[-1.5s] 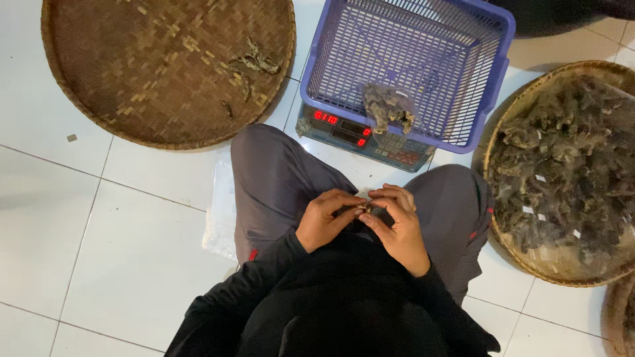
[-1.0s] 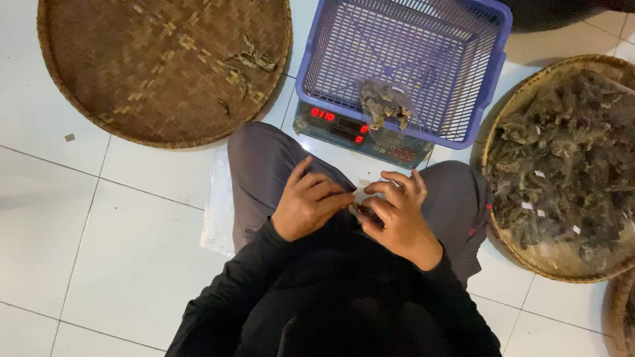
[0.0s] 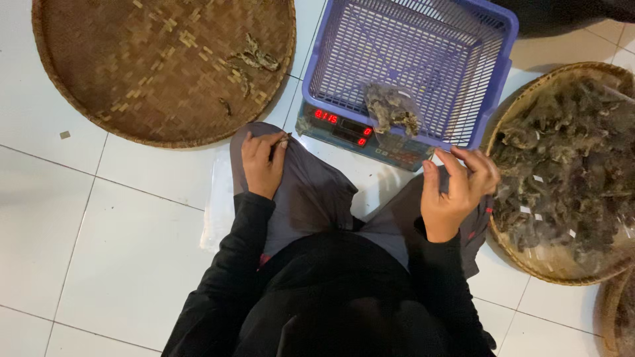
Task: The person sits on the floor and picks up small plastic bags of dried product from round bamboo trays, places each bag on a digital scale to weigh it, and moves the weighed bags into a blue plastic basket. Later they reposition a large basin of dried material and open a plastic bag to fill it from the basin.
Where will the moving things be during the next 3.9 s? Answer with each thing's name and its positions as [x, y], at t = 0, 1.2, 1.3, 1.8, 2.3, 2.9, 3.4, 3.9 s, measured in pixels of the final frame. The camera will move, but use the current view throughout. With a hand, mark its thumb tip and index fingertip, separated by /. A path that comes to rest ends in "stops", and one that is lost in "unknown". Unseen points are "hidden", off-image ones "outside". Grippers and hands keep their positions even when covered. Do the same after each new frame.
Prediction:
small filled clear plastic bag: [391, 108] [383, 121] [401, 133] [554, 270] [551, 334] outside outside outside
left hand: [283, 142]/[281, 136] [267, 120]/[261, 113] [264, 120]/[258, 117] [256, 122]/[253, 117] [464, 249]/[484, 244] [489, 249]/[497, 242] [497, 248]/[503, 241] [493, 245]/[501, 239]
right hand: [424, 157]/[436, 153] [413, 125]/[416, 110] [431, 137]/[435, 121] [601, 306]/[596, 292] outside/[585, 355] outside outside outside

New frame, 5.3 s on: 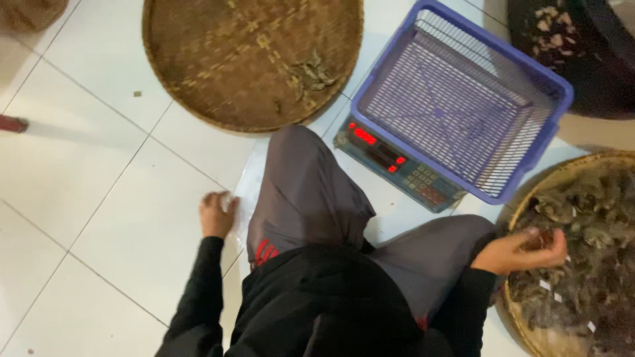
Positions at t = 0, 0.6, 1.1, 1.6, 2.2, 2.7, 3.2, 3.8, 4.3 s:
left hand: [238, 192]/[225, 183] [254, 154]/[247, 148] [318, 117]/[309, 107] [322, 125]/[312, 116] [319, 125]/[309, 122] [319, 125]/[309, 121] [315, 126]/[306, 120] [317, 125]/[306, 119] [322, 103]/[315, 97]
right hand: [536, 234]/[554, 233] [521, 221]/[531, 217] [504, 209]/[509, 205] [543, 280]/[555, 281] [493, 317]/[513, 320] [497, 315]/[511, 318] [496, 316]/[510, 321] outside outside

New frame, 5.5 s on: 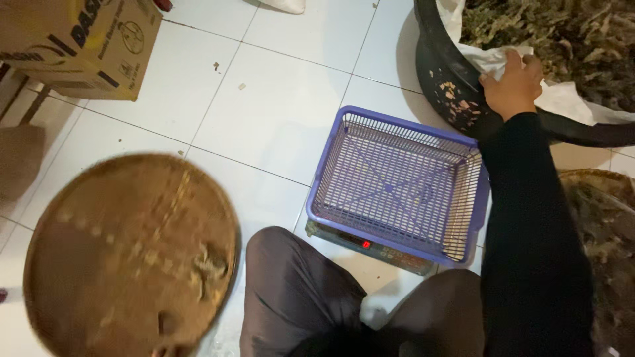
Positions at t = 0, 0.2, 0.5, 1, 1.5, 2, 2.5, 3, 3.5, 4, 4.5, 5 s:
nearly empty round bamboo tray: [132, 260] [114, 299] [114, 269] stops
large black lined basin of dried product: [551, 40] [545, 39] [562, 38] [581, 17] [543, 30] [495, 21] [441, 21] [406, 26] [386, 32] [389, 33] [396, 32] [372, 48]
blue plastic basket: [399, 186] [399, 186] [399, 186] [399, 186] [399, 186] [399, 186] [399, 186] [399, 186] [399, 186] [398, 203] [420, 225] [423, 230]
digital scale: [369, 247] [369, 247] [369, 247] [369, 247] [369, 247] [369, 247] [369, 247] [369, 247] [369, 247] [378, 250] [398, 271] [403, 281]
left hand: [181, 320]/[173, 315] [171, 307]/[165, 303] [155, 247]/[149, 243] [420, 35]/[449, 16] [417, 67]/[436, 51] [370, 67]/[388, 48] [335, 78]/[344, 60] [309, 94]/[314, 77] [297, 108]/[302, 93] [273, 96]/[285, 70] [278, 91]/[284, 66] [261, 118]/[264, 97]
right hand: [483, 72]/[504, 51] [476, 72]/[484, 74] [481, 84]/[493, 78] [590, 121]/[600, 124] [605, 126]/[599, 127] [560, 109]/[559, 109] [519, 95]/[524, 86] [492, 96]/[503, 76] [504, 223]/[511, 214] [460, 241]/[458, 235] [464, 250]/[465, 244] [530, 261]/[547, 250]

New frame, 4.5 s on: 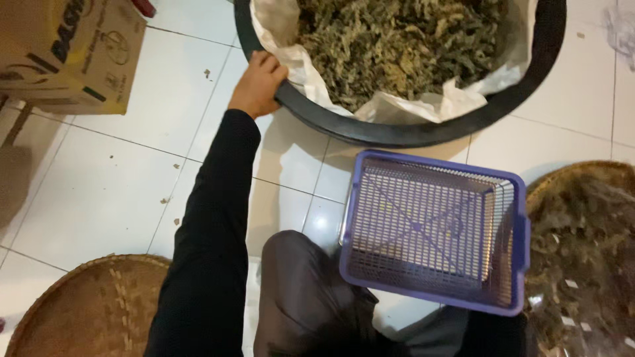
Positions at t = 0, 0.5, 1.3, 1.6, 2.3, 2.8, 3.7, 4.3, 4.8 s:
large black lined basin of dried product: [400, 35] [379, 53] [324, 73] [285, 85] [216, 111] [214, 132] stops
blue plastic basket: [434, 231] [437, 237] [437, 237] [437, 237] [437, 237] [437, 237] [441, 228] [457, 208] [450, 212]
digital scale: [412, 278] [418, 288] [418, 288] [418, 288] [418, 288] [418, 288] [420, 290] [424, 269] [418, 274]
left hand: [280, 101]/[285, 75] [264, 130]/[266, 109] [230, 178]/[229, 160] [203, 203]/[201, 183] [113, 230]/[113, 211] [157, 293]/[135, 279] [350, 205]/[373, 207] [342, 195]/[348, 183] [330, 217]/[336, 207]
right hand: [476, 251]/[475, 244] [548, 264]/[564, 251] [457, 91]/[481, 78] [419, 88]/[448, 71] [330, 170]/[348, 137] [563, 305]/[575, 303] [512, 260]/[519, 240] [513, 256]/[510, 248] outside

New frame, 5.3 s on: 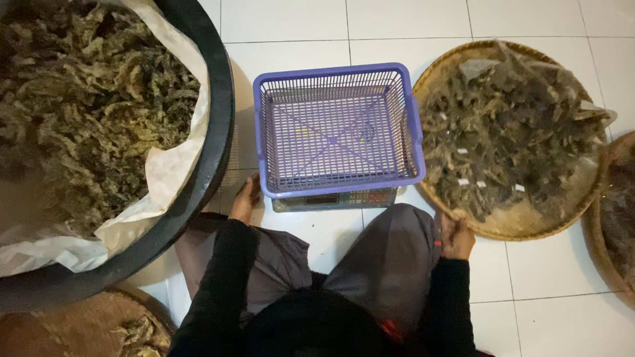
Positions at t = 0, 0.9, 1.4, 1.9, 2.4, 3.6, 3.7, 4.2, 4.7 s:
round bamboo tray of filled bags: [508, 140] [518, 103] [502, 109] stops
blue plastic basket: [337, 132] [337, 132] [344, 125] [342, 107] [344, 96] stops
digital scale: [334, 199] [334, 199] [333, 195] [327, 178] [326, 173] stops
left hand: [250, 171]/[262, 167] [261, 167]/[274, 162] [261, 168]/[276, 161] [248, 155]/[259, 142] [260, 138]/[260, 115] [187, 267]/[168, 276] [182, 269]/[170, 278] [182, 273]/[168, 268] [193, 271]/[171, 275]
right hand: [470, 208]/[460, 202] [488, 161]/[492, 170] [393, 171]/[389, 165] [414, 142]/[408, 139] [422, 133]/[427, 118] [411, 172]/[411, 168] [411, 173]/[410, 168] [408, 175]/[407, 171] [405, 174]/[404, 170]

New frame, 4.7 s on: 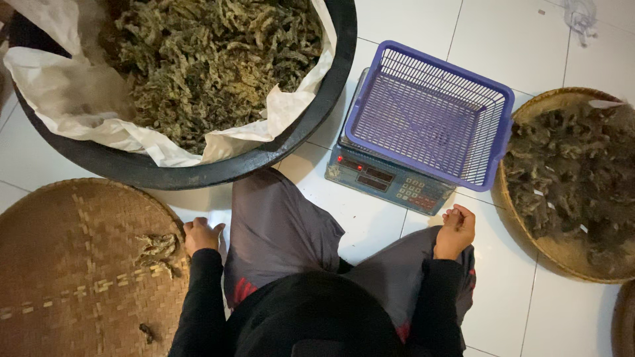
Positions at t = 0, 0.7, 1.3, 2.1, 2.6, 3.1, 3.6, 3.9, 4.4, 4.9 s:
empty clear plastic bag with white label: [213, 228] [213, 228] [212, 231] [242, 38] [233, 38] [252, 9] [216, 49] [224, 53] [228, 59] [228, 61]
left hand: [226, 220]/[205, 216] [212, 228]/[208, 229] [206, 211]/[196, 192] [206, 21]/[224, 18] [226, 53]/[233, 46] [209, 47]/[208, 50] [187, 28]/[202, 33] [203, 36]/[211, 43] [212, 37]/[218, 41] [209, 36]/[214, 39]
right hand: [455, 209]/[455, 206] [457, 208]/[458, 204] [455, 207]/[455, 204] [312, 63]/[323, 39] outside outside [220, 40]/[217, 35] [225, 36]/[223, 32] [222, 36]/[219, 28] [221, 32]/[217, 27]

